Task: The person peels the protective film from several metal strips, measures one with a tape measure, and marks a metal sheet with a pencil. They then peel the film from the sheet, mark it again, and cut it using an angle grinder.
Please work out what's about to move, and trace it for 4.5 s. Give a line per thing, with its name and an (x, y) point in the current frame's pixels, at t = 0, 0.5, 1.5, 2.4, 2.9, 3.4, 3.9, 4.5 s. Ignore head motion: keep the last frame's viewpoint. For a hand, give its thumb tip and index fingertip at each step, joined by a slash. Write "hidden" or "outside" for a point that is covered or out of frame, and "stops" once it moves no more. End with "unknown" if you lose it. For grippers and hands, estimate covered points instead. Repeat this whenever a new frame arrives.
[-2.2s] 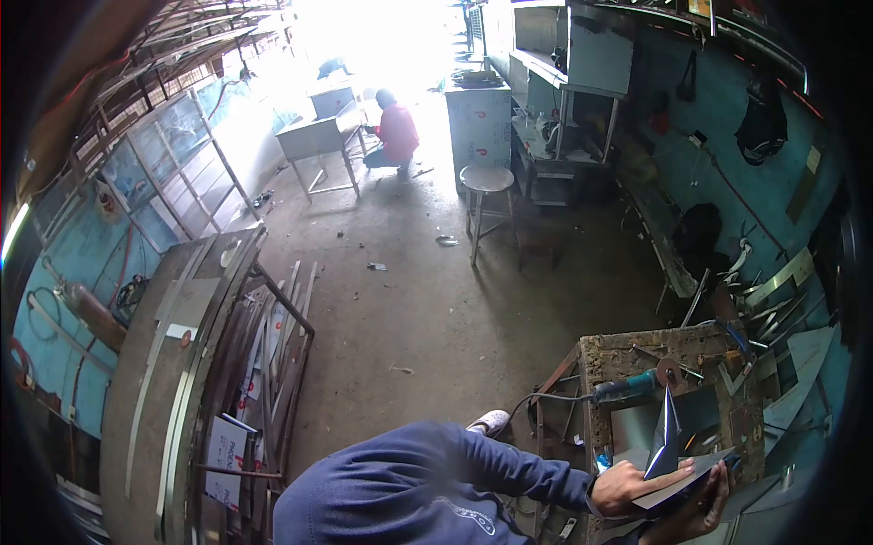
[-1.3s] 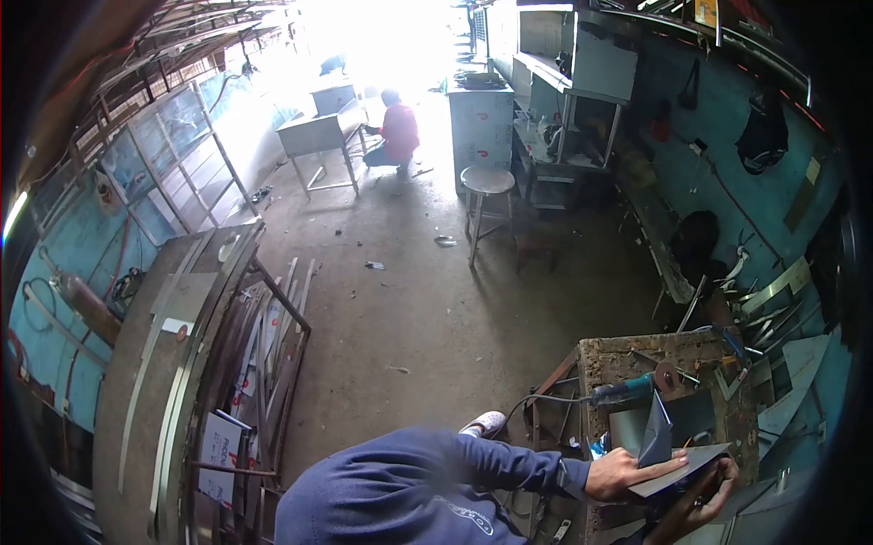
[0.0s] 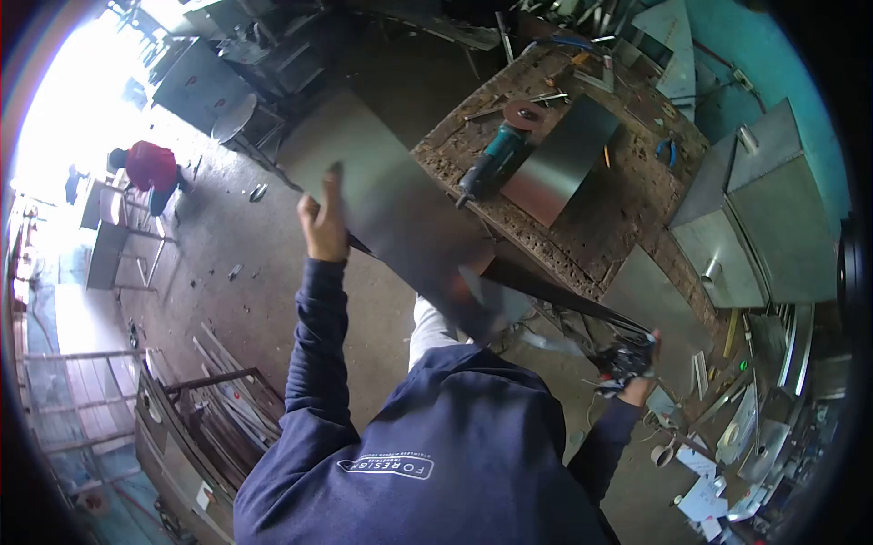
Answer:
long rectangular steel sheet: (396, 211) (491, 136) (570, 170) (495, 123) (509, 120) (514, 137) (608, 67) (619, 245)
black and white protective film: (621, 358) (666, 506) (525, 323) (491, 282) (480, 285) (471, 305) (479, 353) (477, 424)
left hand: (328, 172)/(340, 168) (400, 46)/(411, 51) (558, 77)/(560, 93) (478, 50)/(478, 61) (501, 55)/(502, 66) (502, 56)/(502, 67) (566, 6)/(567, 15) (543, 346)/(546, 327)
right hand: (655, 336)/(641, 335) (679, 492)/(692, 489) (551, 317)/(572, 314) (508, 266)/(526, 262) (505, 275)/(518, 273) (475, 285)/(478, 281) (508, 347)/(499, 342) (500, 443)/(508, 434)

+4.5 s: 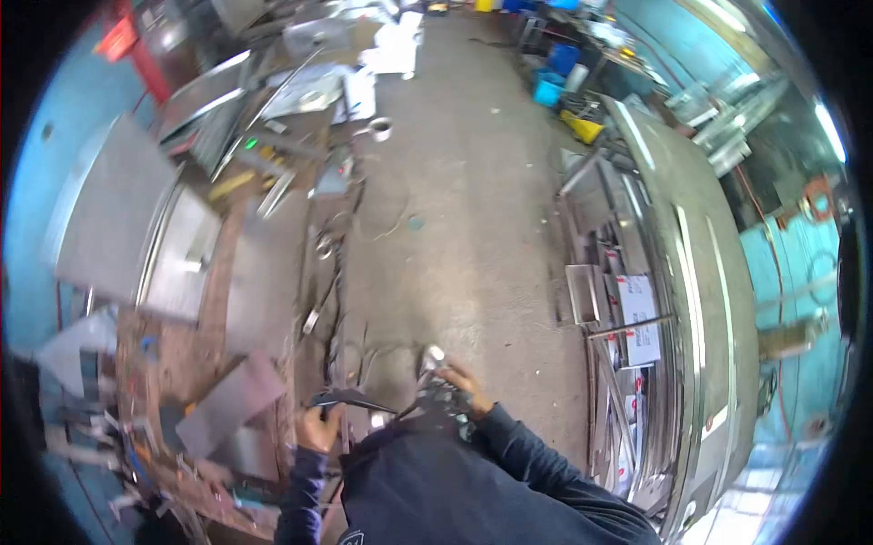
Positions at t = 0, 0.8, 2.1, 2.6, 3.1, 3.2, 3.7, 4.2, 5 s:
black and white protective film: (439, 398) (572, 296) outside outside outside outside outside outside outside
left hand: (342, 401)/(330, 403) (573, 289)/(573, 269) outside outside outside outside unknown
right hand: (439, 368)/(430, 362) (606, 292)/(594, 290) outside outside outside outside outside outside outside

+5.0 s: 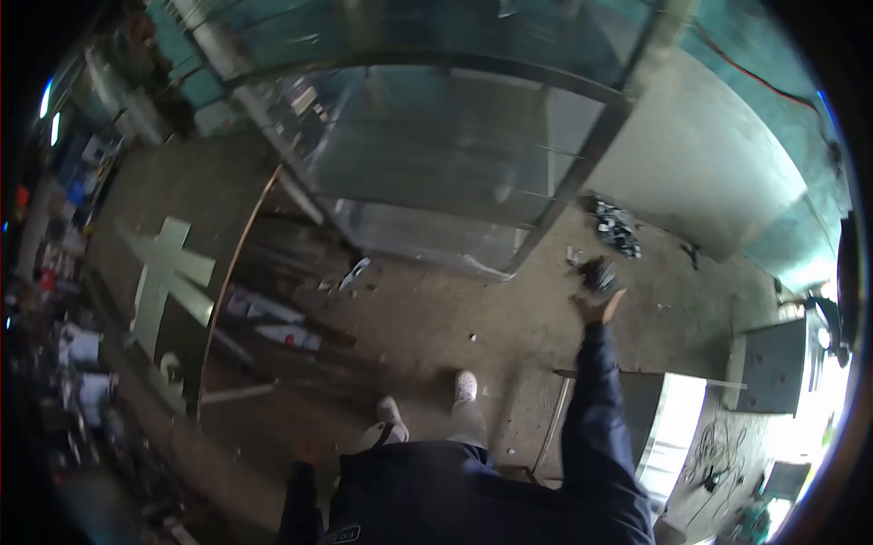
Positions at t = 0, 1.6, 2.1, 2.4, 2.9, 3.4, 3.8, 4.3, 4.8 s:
left hand: (317, 429)/(317, 430) outside (206, 496)/(212, 498) (143, 484)/(146, 485) (133, 513)/(134, 514) (145, 528)/(155, 538) (146, 529)/(152, 537) (146, 515)/(151, 517) (154, 516)/(158, 517)
right hand: (616, 290)/(603, 285) (179, 478)/(180, 477) (149, 429)/(150, 426) (153, 411)/(154, 409) (120, 401)/(121, 401) (108, 442)/(109, 441) (105, 466)/(105, 465) (139, 525)/(138, 525) (144, 527)/(144, 528)

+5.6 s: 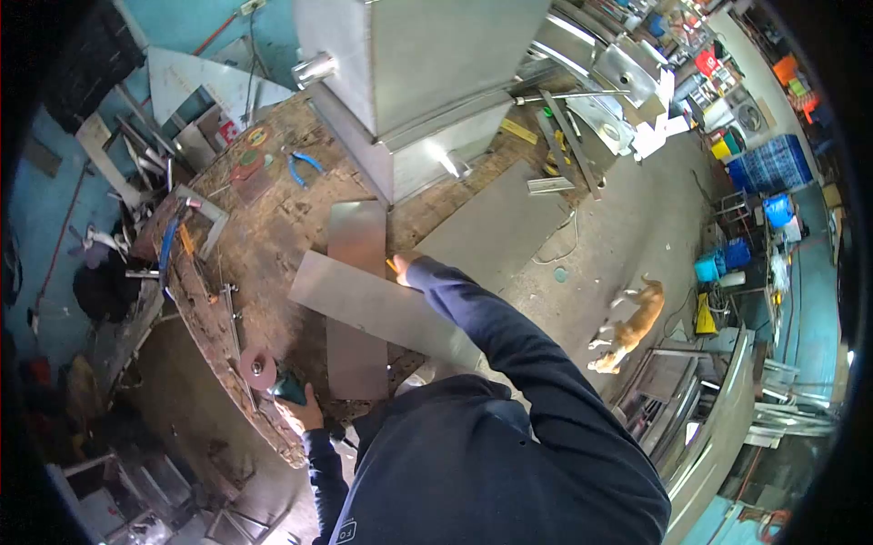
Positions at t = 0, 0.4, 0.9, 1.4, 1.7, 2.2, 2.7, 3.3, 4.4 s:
teal angle grinder: (282, 387) (288, 394) (306, 408) (306, 408) (306, 408) (306, 408) hidden hidden (259, 362)
orange pencil: (393, 266) (418, 257) (475, 324) (573, 363) (608, 478) outside hidden hidden outside
left hand: (310, 380)/(271, 387) (329, 374)/(295, 368) (378, 364)/(356, 366) (541, 454)/(552, 450) outside outside unknown
right hand: (399, 270)/(400, 266) (423, 266)/(429, 262) (472, 333)/(469, 340) (551, 385)/(536, 381) outside outside unknown

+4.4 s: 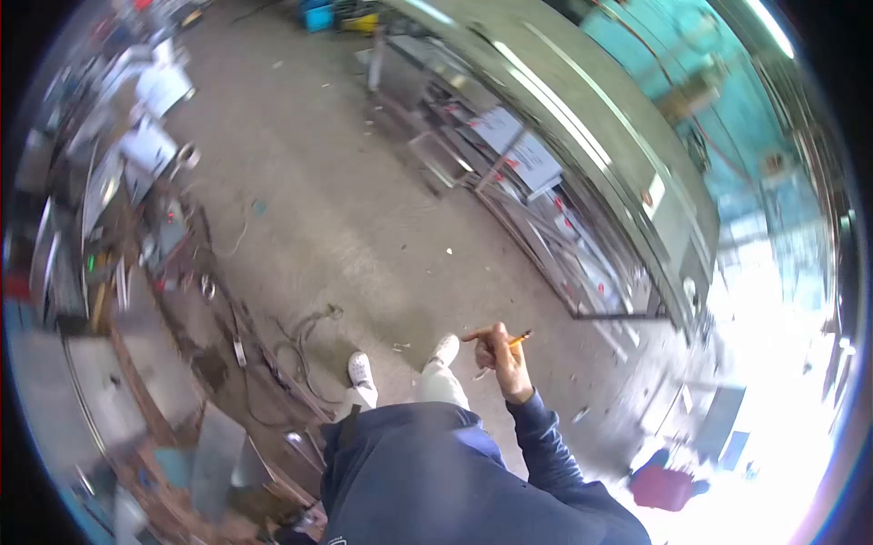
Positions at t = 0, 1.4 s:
teal angle grinder: (286, 535) (612, 180)
orange pencil: (517, 341) (691, 336)
left hand: (290, 497)/(282, 516) (609, 186)/(591, 169)
right hand: (498, 322)/(466, 335) (688, 337)/(695, 329)

